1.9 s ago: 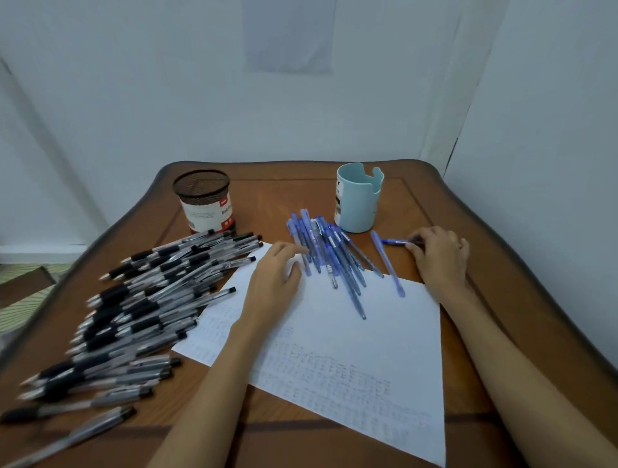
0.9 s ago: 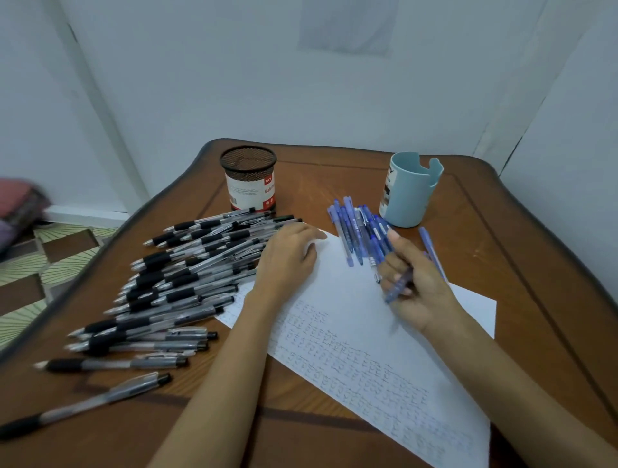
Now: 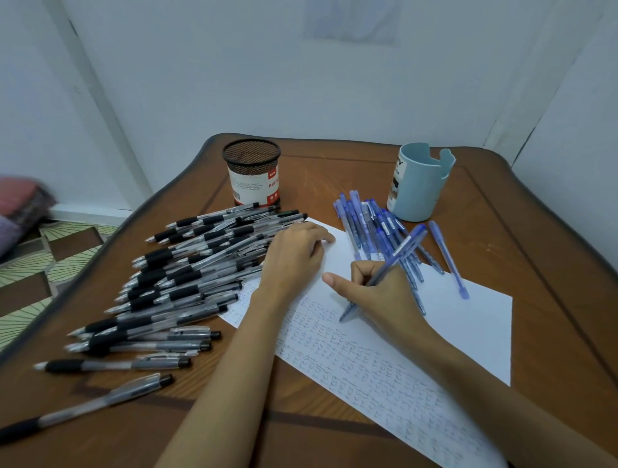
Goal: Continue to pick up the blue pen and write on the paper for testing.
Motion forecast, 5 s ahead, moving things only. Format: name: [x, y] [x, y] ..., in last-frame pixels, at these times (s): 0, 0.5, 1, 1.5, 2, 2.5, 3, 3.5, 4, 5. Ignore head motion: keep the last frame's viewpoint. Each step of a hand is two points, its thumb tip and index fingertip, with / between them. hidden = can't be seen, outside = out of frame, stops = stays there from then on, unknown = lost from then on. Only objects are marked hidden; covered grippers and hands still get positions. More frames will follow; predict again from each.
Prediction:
blue ballpoint pen: [382, 271] [380, 274] [384, 271] [390, 269] [387, 277] [392, 281] hidden hidden hidden hidden
white sheet of paper with writing: [381, 343] [381, 343] [381, 343] [381, 343] [381, 343] [381, 343] [381, 343] [374, 330] [424, 364] [397, 397]
translucent light blue pen: [449, 260] [449, 260] [449, 260] [449, 260] [449, 260] [449, 260] [449, 260] [449, 260] [449, 260] [436, 235]
left hand: [311, 240]/[331, 237] [313, 240]/[331, 237] [312, 240]/[331, 238] [313, 239]/[331, 237] [313, 240]/[331, 238] [313, 242]/[332, 238] [313, 240]/[330, 231] [313, 260]/[326, 254] [328, 292]/[329, 259] [324, 318]/[325, 277]
right hand: [324, 273]/[363, 297] [339, 283]/[366, 298] [344, 281]/[371, 294] [349, 278]/[370, 295] [343, 255]/[356, 250] [373, 237]/[348, 242] [352, 265]/[352, 250] [381, 282]/[373, 259] [360, 345]/[339, 333] [382, 270]/[406, 233]

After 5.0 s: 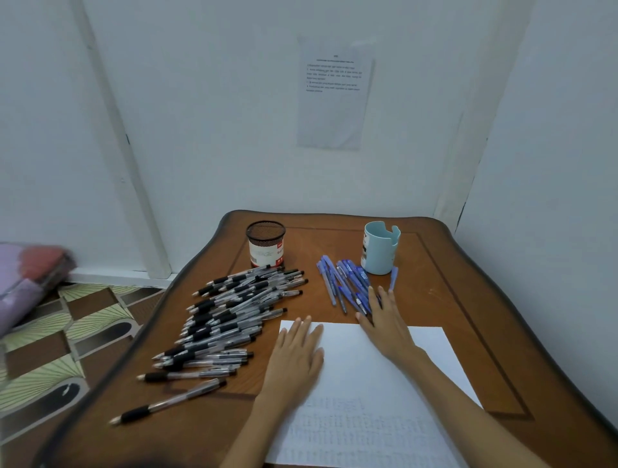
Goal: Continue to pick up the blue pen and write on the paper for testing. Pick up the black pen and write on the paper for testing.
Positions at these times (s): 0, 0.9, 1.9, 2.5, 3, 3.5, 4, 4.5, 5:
bunch of blue pens: [350, 285] [329, 281] [326, 284] [323, 275] [329, 263] [348, 259] [353, 259] [353, 264] [353, 264]
translucent light blue pen: [392, 284] [376, 281] [384, 290] [351, 284] [355, 280] [368, 268] [377, 265] [376, 278] [376, 278]
clear pen with black grip: hidden hidden hidden hidden hidden hidden hidden [269, 298] [288, 289]
left hand: [319, 340]/[319, 314] [321, 338]/[318, 312] [320, 339]/[318, 311] [320, 343]/[319, 310] [315, 334]/[316, 313] [315, 332]/[315, 310] [312, 332]/[314, 313] [294, 348]/[300, 333] [293, 353]/[292, 326]
right hand: [357, 309]/[372, 283] [338, 298]/[353, 281] [376, 298]/[379, 294] [303, 307]/[311, 278] [312, 278]/[315, 263] [333, 272]/[335, 258] [344, 273]/[346, 262] [301, 286]/[297, 275] [308, 286]/[306, 283]

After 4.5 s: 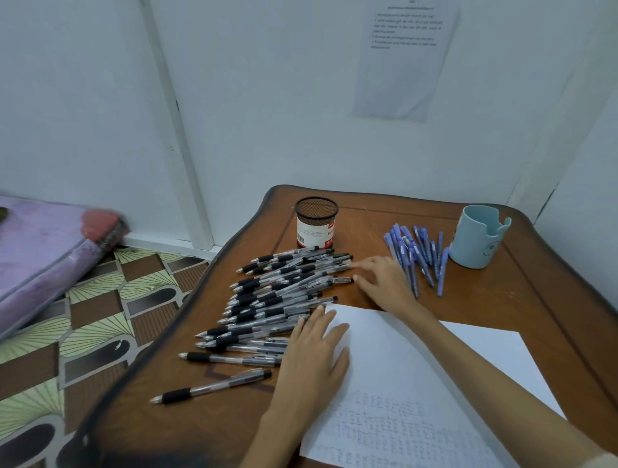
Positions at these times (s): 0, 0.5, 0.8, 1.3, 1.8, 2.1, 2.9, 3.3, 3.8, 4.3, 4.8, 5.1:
clear pen with black grip: [317, 283] [341, 276] [440, 291] [417, 329] [364, 296] [359, 302] [350, 323] [346, 325] [347, 324] [347, 322] [348, 324] [343, 322]
left hand: [350, 347]/[354, 328] [350, 353]/[345, 318] [340, 340]/[346, 315] [308, 327]/[324, 318] [297, 273]/[299, 258] stops
right hand: [354, 274]/[349, 260] [363, 274]/[361, 271] [462, 256]/[456, 261] [442, 294]/[441, 309] [389, 257]/[356, 281] [332, 299]/[343, 305] [309, 336]/[332, 353] [309, 338]/[331, 354] [311, 336]/[333, 351] [311, 335]/[333, 350] [309, 331]/[330, 348] [322, 308]/[321, 292]

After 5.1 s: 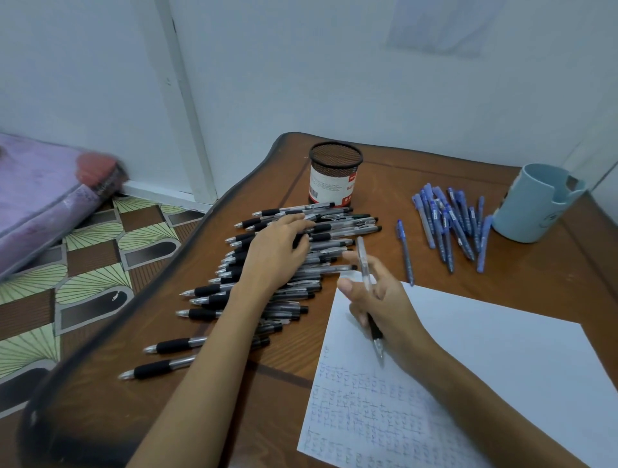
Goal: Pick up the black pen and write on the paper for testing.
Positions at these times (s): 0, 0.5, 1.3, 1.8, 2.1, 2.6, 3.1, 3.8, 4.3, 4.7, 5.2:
blue ballpoint pen: [406, 252] [406, 252] [424, 239] [427, 247] stops
clear pen with black grip: [370, 299] [385, 297] [409, 251] [396, 254] stops
clear pen with black grip: [315, 271] [315, 271] [315, 271] [318, 282] [380, 250] [417, 300] [373, 295] [376, 284] [364, 292] [370, 288] [375, 287]
right hand: [339, 277]/[338, 257] [366, 261]/[343, 267] [396, 251]/[396, 240] [339, 283]/[345, 281] [428, 222]/[406, 224] [423, 225]/[408, 233] [386, 242]/[361, 276] [331, 303]/[362, 329] [326, 310]/[355, 337] [327, 304]/[354, 333] [329, 302]/[353, 330]

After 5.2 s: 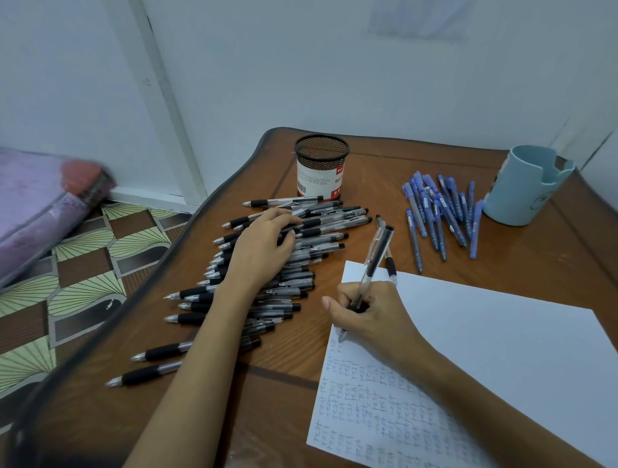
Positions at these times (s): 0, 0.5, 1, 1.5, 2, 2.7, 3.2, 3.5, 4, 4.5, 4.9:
white sheet of paper with writing: [467, 373] [467, 373] [467, 373] [467, 373] [467, 373] [467, 373] [489, 383] [450, 386] [443, 388] [453, 389] [452, 388]
clear pen with black grip: [367, 280] [390, 262] [408, 260] [410, 247] [402, 241] stops
clear pen with black grip: hidden hidden hidden hidden hidden [317, 246] [405, 285] [415, 300] [424, 242] [371, 284] [370, 287]
left hand: [293, 225]/[302, 215] [293, 225]/[303, 215] [293, 226]/[302, 215] [294, 225]/[302, 214] [317, 234]/[316, 225] [284, 218]/[294, 203] [360, 369]/[344, 306] [304, 331]/[313, 286] [365, 302]/[374, 268] [318, 346]/[312, 296] [277, 345]/[275, 302]
right hand: [322, 298]/[347, 325] [351, 249]/[355, 303] [394, 229]/[377, 242] [401, 245]/[417, 217] [378, 256]/[369, 253] [334, 249]/[337, 241] [429, 246]/[414, 250] [437, 238]/[419, 259] [463, 186]/[446, 207] [407, 241]/[387, 261] [402, 250]/[394, 264]

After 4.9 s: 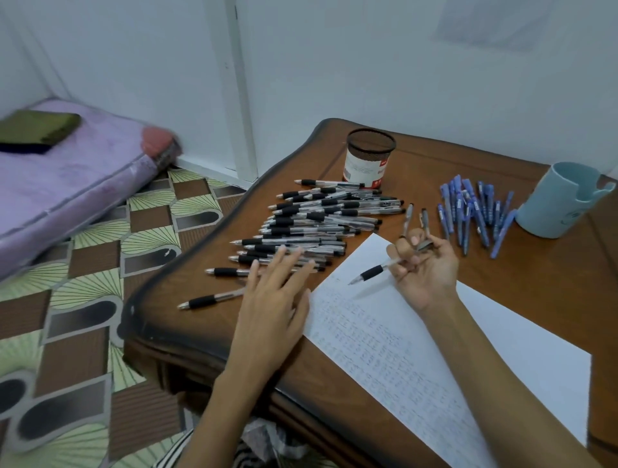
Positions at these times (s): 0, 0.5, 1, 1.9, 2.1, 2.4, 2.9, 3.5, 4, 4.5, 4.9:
clear pen with black grip: [392, 262] [377, 254] [374, 246] [384, 247] [390, 270] [400, 269] [399, 278] [372, 237] [394, 256] [380, 248] [380, 248]
left hand: [311, 287]/[313, 258] [292, 283]/[282, 243] [294, 284]/[282, 245] [294, 283]/[281, 249] [294, 283]/[281, 249] [293, 283]/[281, 253] [293, 284]/[281, 250] [308, 294]/[283, 246] stops
right hand: [425, 235]/[416, 245] [413, 224]/[390, 223] [416, 218]/[394, 199] [402, 219]/[390, 225] [412, 213]/[382, 227] [388, 227]/[380, 221] [399, 226]/[392, 223] [384, 222]/[372, 233] [340, 247]/[349, 266] [343, 255]/[359, 271] [342, 253]/[357, 272]

